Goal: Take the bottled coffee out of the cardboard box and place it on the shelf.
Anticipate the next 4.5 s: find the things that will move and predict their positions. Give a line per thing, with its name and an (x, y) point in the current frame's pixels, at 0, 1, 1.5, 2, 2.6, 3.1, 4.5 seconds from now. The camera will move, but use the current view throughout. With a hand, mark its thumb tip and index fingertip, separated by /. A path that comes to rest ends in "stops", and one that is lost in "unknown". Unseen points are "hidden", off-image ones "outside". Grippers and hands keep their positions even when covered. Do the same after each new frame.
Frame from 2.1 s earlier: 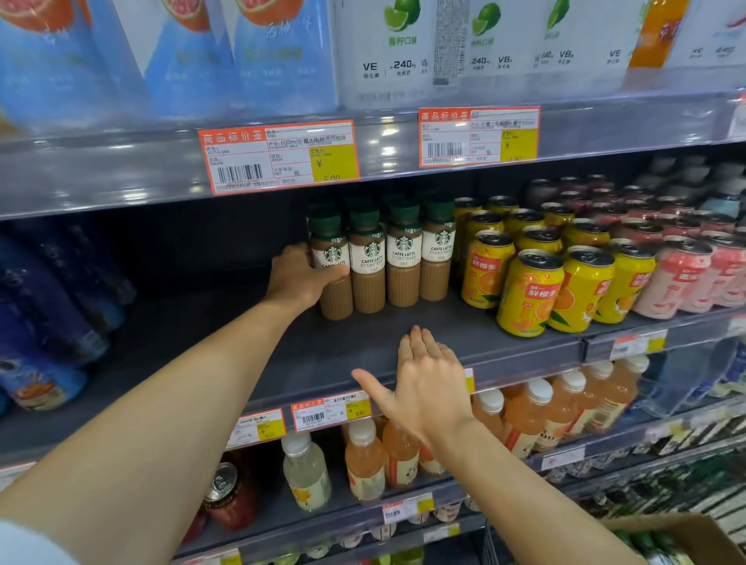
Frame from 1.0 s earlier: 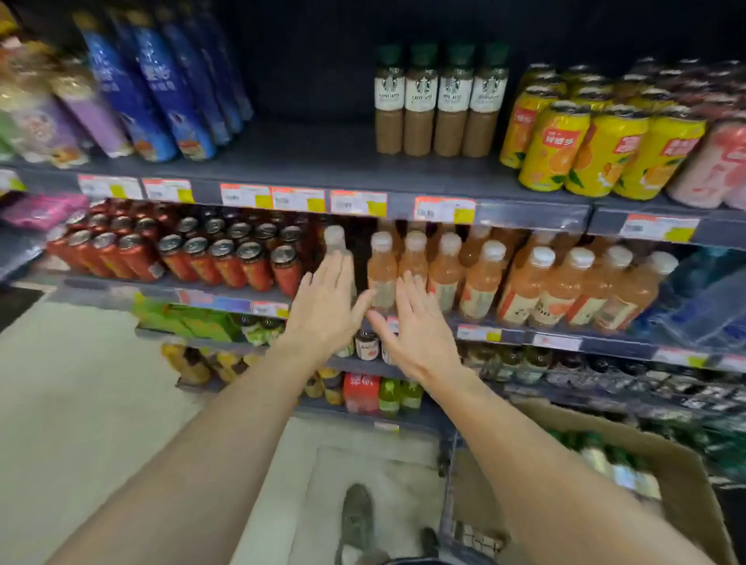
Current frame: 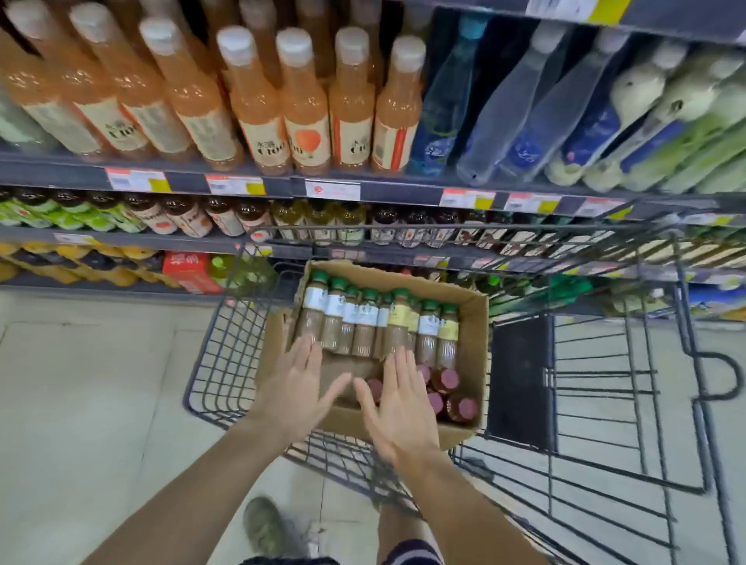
Starbucks coffee bottle with green cap and white label: (312, 306) (314, 311) (312, 325) (316, 344) (211, 276) outside outside
Starbucks coffee bottle with green cap and white label: (335, 312) (332, 312) (335, 330) (351, 339) (256, 283) outside outside
left hand: (349, 368)/(319, 331) (330, 305)/(309, 277) (325, 318)/(311, 290) (333, 343)/(317, 311) (225, 291)/(209, 241) outside outside
right hand: (361, 376)/(395, 345) (323, 313)/(340, 296) (327, 324)/(346, 311) (339, 338)/(357, 316) (238, 294)/(271, 252) outside outside

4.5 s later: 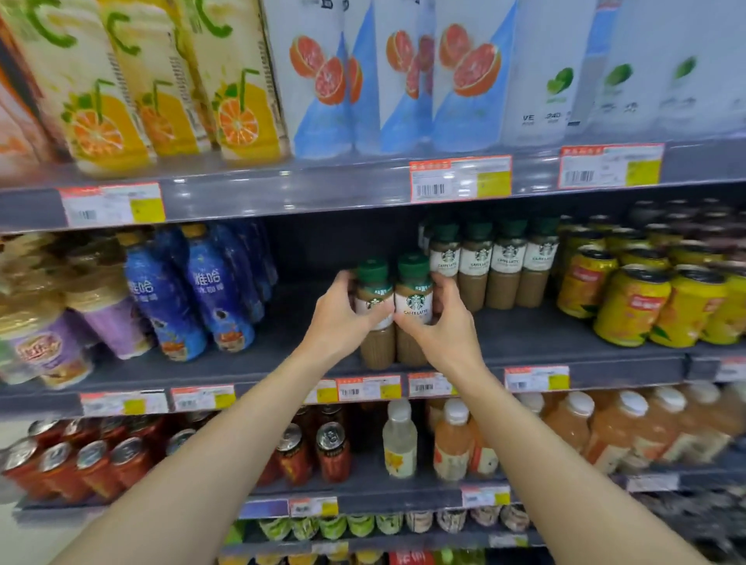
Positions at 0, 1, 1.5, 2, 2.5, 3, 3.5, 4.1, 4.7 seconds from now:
Starbucks coffee bottle with green cap and white label: (374, 315) (381, 308) (390, 304) (396, 304) (492, 288) (520, 274) (524, 272) (529, 279) (529, 279)
Starbucks coffee bottle with green cap and white label: (413, 309) (538, 283) (550, 272) stops
left hand: (391, 304)/(370, 274) (401, 318)/(376, 289) (406, 317)/(386, 286) (413, 317)/(389, 286) (510, 301)/(476, 275) (537, 283)/(503, 271) (537, 284)/(507, 275) (520, 359)/(482, 343) outside
right hand: (394, 311)/(425, 272) (511, 313)/(543, 287) (529, 302)/(564, 284) (527, 319)/(554, 323) (515, 342)/(553, 354) (515, 340)/(549, 354) (516, 339)/(548, 349) (532, 373)/(540, 332) outside

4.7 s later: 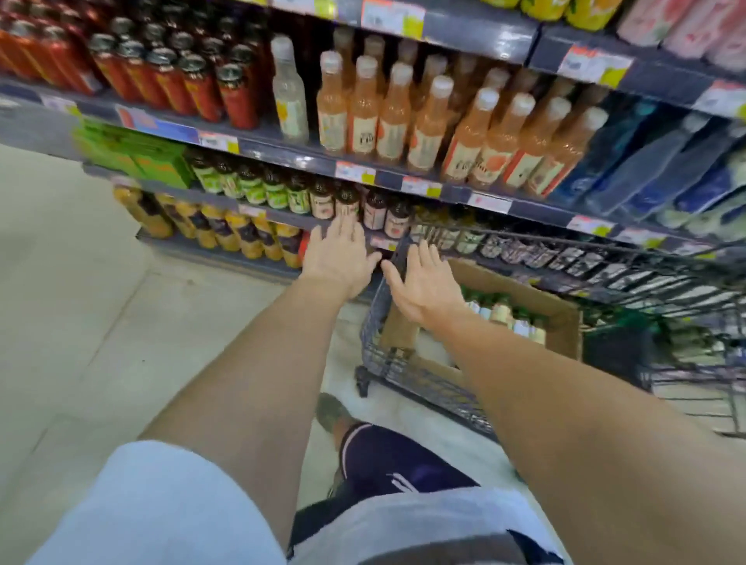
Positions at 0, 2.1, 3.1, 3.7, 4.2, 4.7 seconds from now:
Starbucks coffee bottle with green cap and white label: hidden (441, 313) (361, 29) outside outside outside
Starbucks coffee bottle with green cap and white label: hidden (463, 318) (427, 28) outside outside outside
left hand: (376, 251)/(353, 219) (446, 313)/(435, 292) (395, 29)/outside outside outside outside
right hand: (385, 263)/(414, 243) (453, 316)/(467, 306) outside outside outside outside

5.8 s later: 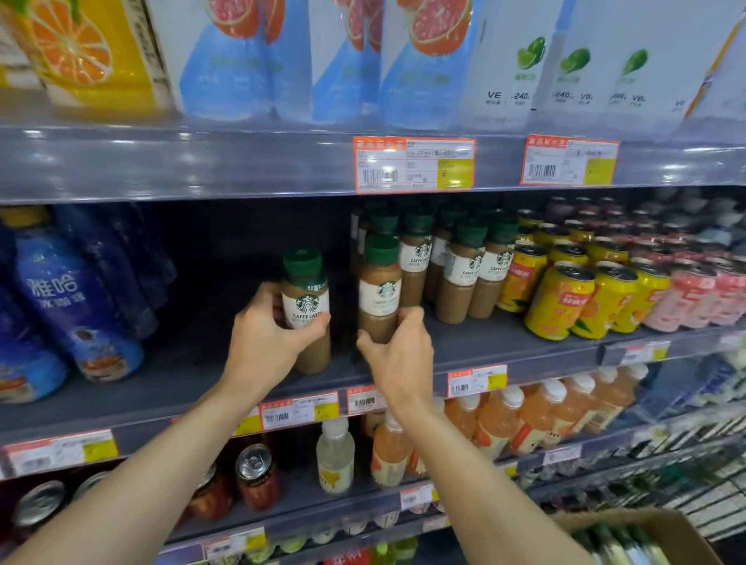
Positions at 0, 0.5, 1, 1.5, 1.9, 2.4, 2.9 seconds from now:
Starbucks coffee bottle with green cap and white label: (305, 312) (307, 312) (324, 312) (394, 286) (400, 277) (402, 278) (417, 285)
Starbucks coffee bottle with green cap and white label: (379, 291) (427, 272) stops
left hand: (326, 317)/(299, 297) (326, 317)/(301, 298) (344, 318)/(315, 303) (413, 292)/(377, 272) (413, 281)/(381, 266) (410, 281)/(378, 268) (421, 405)/(392, 361)
right hand: (361, 331)/(392, 318) (413, 306)/(442, 293) (413, 344)/(451, 326) (404, 357)/(455, 355) (403, 356)/(450, 361) (407, 353)/(447, 354) (432, 421)/(440, 374)

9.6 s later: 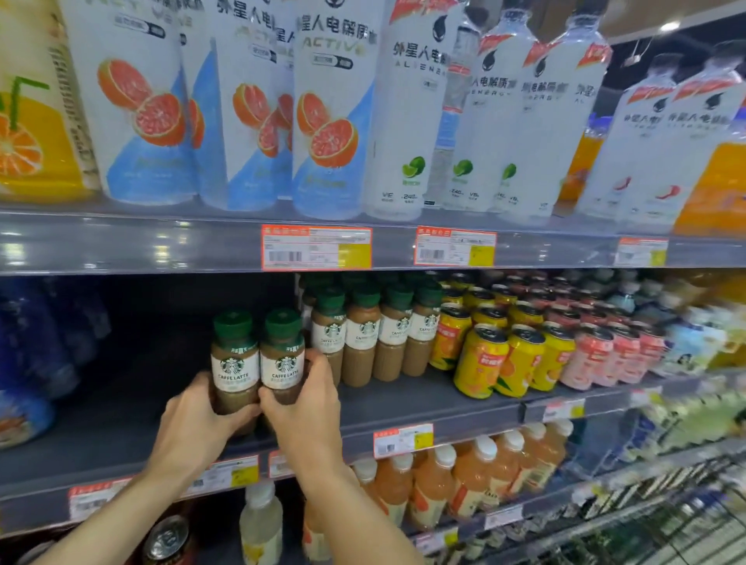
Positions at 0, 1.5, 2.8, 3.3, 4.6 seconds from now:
Starbucks coffee bottle with green cap and white label: (235, 373) (296, 376) (423, 361) (425, 351) (486, 413)
Starbucks coffee bottle with green cap and white label: (282, 369) (437, 344) stops
left hand: (260, 408)/(233, 386) (305, 411)/(275, 384) (422, 391)/(389, 364) (422, 381)/(388, 365) outside
right hand: (262, 390)/(295, 354) (419, 366)/(442, 339) (434, 414)/(448, 383) (434, 420)/(448, 383) outside

